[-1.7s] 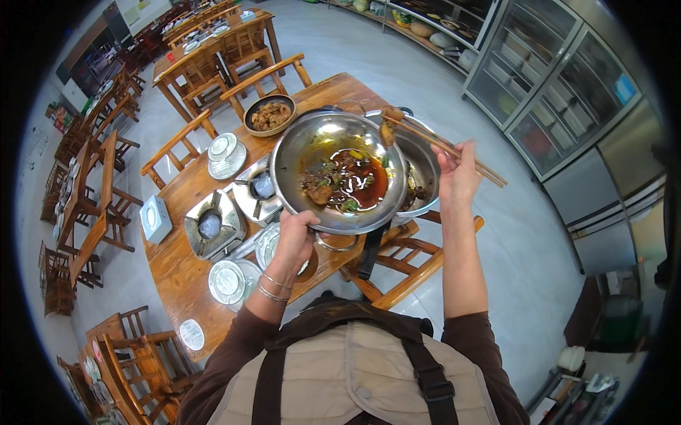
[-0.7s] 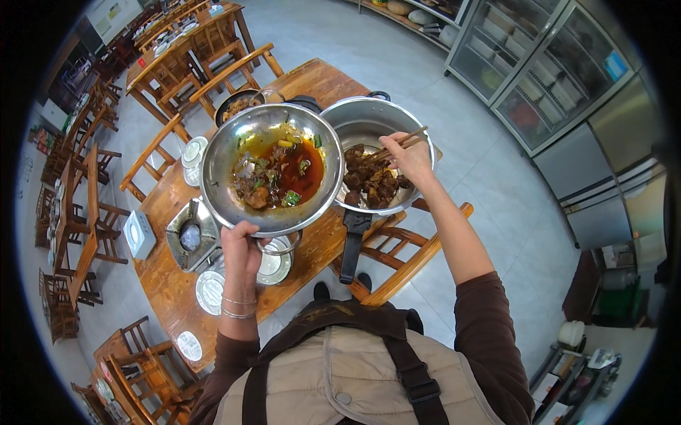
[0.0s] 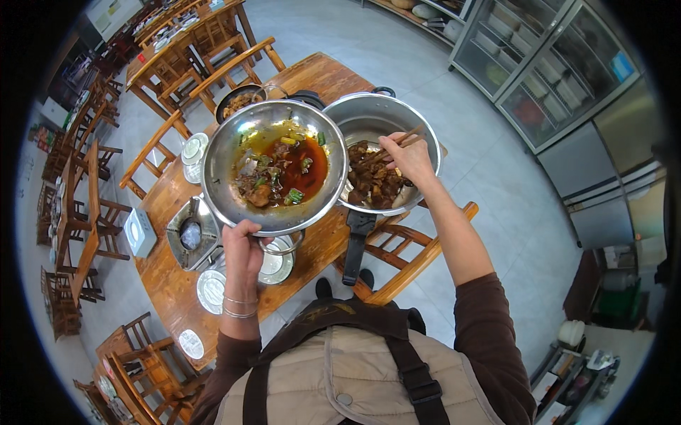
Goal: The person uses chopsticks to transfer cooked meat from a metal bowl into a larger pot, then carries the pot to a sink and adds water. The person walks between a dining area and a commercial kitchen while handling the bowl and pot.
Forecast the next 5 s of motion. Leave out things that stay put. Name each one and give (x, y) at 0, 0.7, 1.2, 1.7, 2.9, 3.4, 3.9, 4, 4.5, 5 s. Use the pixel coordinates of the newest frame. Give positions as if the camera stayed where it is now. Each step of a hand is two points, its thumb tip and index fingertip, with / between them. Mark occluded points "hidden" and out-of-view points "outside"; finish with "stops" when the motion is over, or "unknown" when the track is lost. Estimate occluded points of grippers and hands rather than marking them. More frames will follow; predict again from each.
steel two-handled bowl: (273, 167) (290, 163) (305, 166) (292, 154) (310, 139) (306, 146) (311, 154) (309, 151) stops
pair of wooden chopsticks: (392, 149) (329, 199) (374, 171) (454, 169) (359, 165) (340, 199) (370, 174) (383, 190) (382, 144) (431, 152)
round light brown chunk of cooked meat: (259, 195) (264, 190) (288, 160) (394, 139) hidden hidden hidden hidden hidden hidden
left hand: (255, 224)/(252, 208) (274, 221)/(273, 202) (283, 222)/(284, 205) (273, 208)/(270, 190) (282, 195)/(281, 176) (280, 202)/(281, 183) (287, 210)/(287, 191) (285, 207)/(286, 189) (284, 209)/(285, 192) (283, 203)/(281, 187)
right hand: (386, 137)/(388, 145) (320, 202)/(314, 195) (395, 152)/(379, 165) (477, 157)/(459, 161) (361, 176)/(359, 165) (329, 196)/(335, 191) (352, 170)/(353, 160) (359, 179)/(358, 172) (377, 126)/(367, 131) (449, 140)/(433, 141)

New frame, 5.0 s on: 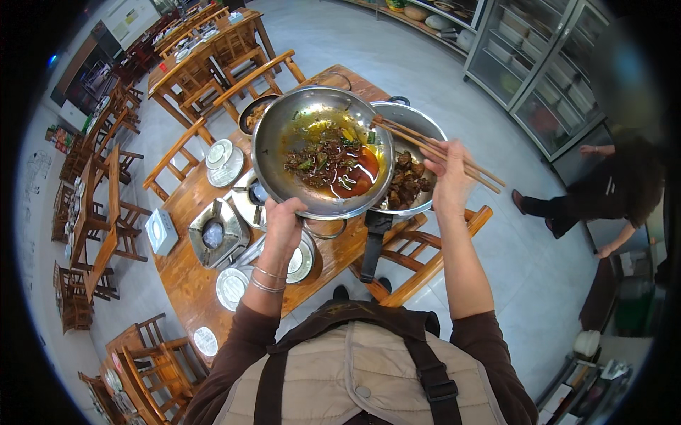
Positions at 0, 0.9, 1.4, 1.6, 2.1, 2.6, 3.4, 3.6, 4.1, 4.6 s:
steel two-handled bowl: (323, 152) (319, 141) (324, 140) (323, 139) (323, 136) (320, 134) (323, 132) (324, 133) (325, 130) (331, 128)
pair of wooden chopsticks: (439, 153) (414, 189) (411, 173) (408, 172) (407, 169) (412, 176) (407, 176) (408, 175) (410, 173) (414, 173)
left hand: (303, 202)/(302, 187) (300, 194)/(298, 179) (305, 195)/(303, 174) (305, 195)/(302, 172) (305, 193)/(302, 169) (302, 190)/(298, 169) (304, 191)/(299, 166) (305, 191)/(298, 165) (305, 187)/(300, 162) (310, 187)/(304, 158)
right hand: (456, 140)/(442, 142) (418, 172)/(407, 176) (409, 157)/(399, 160) (404, 156)/(397, 158) (402, 156)/(395, 156) (413, 159)/(402, 164) stops

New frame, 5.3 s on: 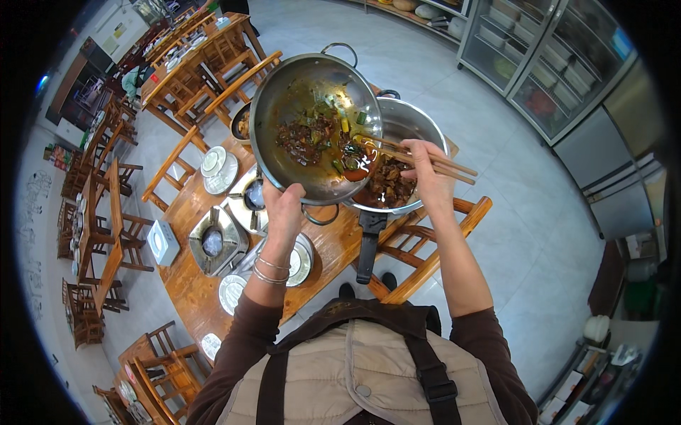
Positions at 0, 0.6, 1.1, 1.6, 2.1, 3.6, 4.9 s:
pair of wooden chopsticks: (417, 157) (419, 167) (411, 169) (410, 168) (419, 169) (419, 173) (424, 174)
right hand: (415, 143)/(405, 144) (414, 148)/(405, 151) (407, 152)/(397, 155) (405, 151)/(396, 155) (416, 151)/(405, 155) (417, 156)/(407, 159) (422, 156)/(412, 159)

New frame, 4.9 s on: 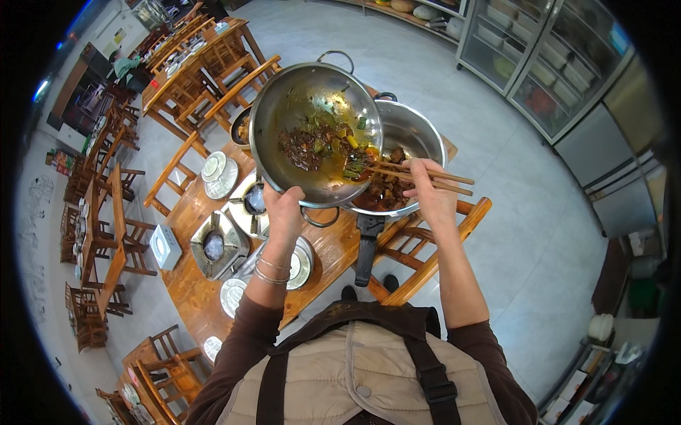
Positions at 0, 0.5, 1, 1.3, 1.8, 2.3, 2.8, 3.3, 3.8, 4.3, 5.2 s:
steel two-handled bowl: (316, 135) (307, 144) (310, 154) (309, 155) (321, 158) (326, 159) (331, 156) (333, 159) (333, 161) (332, 160) (262, 180)
pair of wooden chopsticks: (419, 176) (422, 184) (450, 166) (454, 160) (376, 185) (395, 176) (412, 159) (415, 152) (420, 159) (417, 165) (293, 221)
left hand: (299, 192)/(293, 168) (301, 193)/(294, 177) (302, 201)/(296, 186) (303, 201)/(299, 190) (312, 209)/(311, 189) (314, 210)/(313, 192) (318, 208)/(316, 191) (320, 208)/(319, 191) (320, 209)/(319, 192) (317, 209)/(316, 193) (266, 224)/(268, 213)
right hand: (417, 158)/(408, 162) (414, 168)/(410, 170) (462, 153)/(451, 153) (474, 154)/(463, 153) (368, 178)/(369, 172) (387, 167)/(385, 165) (422, 140)/(413, 147) (434, 134)/(424, 144) (431, 141)/(420, 149) (424, 149)/(414, 153) (287, 239)/(285, 217)

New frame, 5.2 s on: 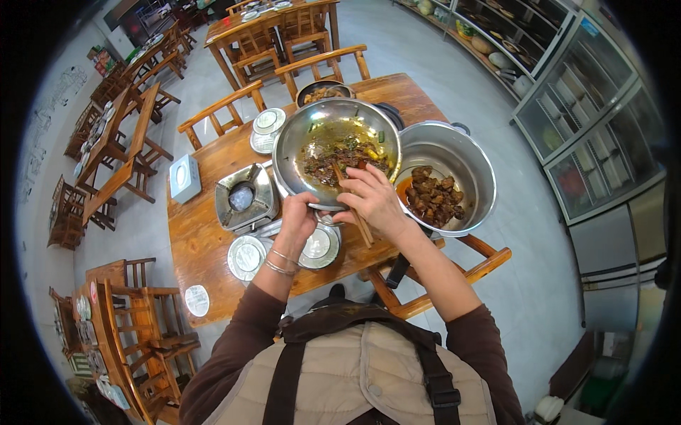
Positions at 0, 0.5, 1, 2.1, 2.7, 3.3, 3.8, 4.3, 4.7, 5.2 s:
steel two-handled bowl: (337, 153) (305, 161) (305, 158) (353, 163) hidden hidden hidden hidden hidden hidden
pair of wooden chopsticks: (353, 204) (327, 201) (320, 197) (320, 197) hidden hidden hidden hidden hidden hidden
large pressure cooker pot with black handle: (439, 178) (439, 178) (439, 178) (491, 203) (579, 323) (607, 357) (614, 370) (624, 369) (622, 382) hidden
left hand: (314, 197)/(318, 187) (292, 199)/(295, 192) (277, 196)/(287, 198) (445, 271)/(444, 253) (550, 333)/(551, 323) (603, 342)/(603, 338) (615, 357)/(615, 355) (620, 362)/(621, 360) (620, 375)/(620, 374) unknown
right hand: (338, 219)/(345, 197) (342, 212)/(326, 190) (474, 132)/(474, 128) (534, 190)/(530, 190) (584, 335)/(579, 333) (589, 385)/(587, 384) (598, 392)/(595, 392) (570, 410)/(569, 411) (550, 410)/(547, 412) (584, 414)/(581, 417)

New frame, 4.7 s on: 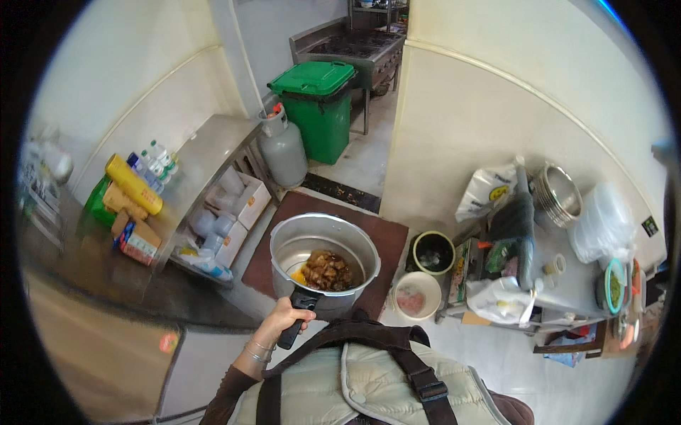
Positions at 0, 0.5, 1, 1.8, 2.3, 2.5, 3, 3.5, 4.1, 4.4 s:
large pressure cooker pot with black handle: (325, 260) (342, 134) (366, 92) (405, 64) (415, 51) (419, 49) (425, 42) (425, 38) stops
left hand: (313, 315)/(308, 313) (330, 166)/(327, 166) (353, 106)/(352, 107) (395, 69)/(393, 70) (407, 55)/(406, 56) (412, 53)/(411, 53) (421, 45)/(419, 46) (424, 41)/(423, 41) stops
right hand: (440, 374)/(443, 372) (416, 234)/(427, 242) (387, 189)/(392, 196) (411, 145)/(414, 150) (439, 122)/(440, 126) (441, 109)/(441, 113) (461, 83)/(462, 85) (457, 71)/(458, 73) (457, 57)/(458, 58) (441, 41)/(442, 42)

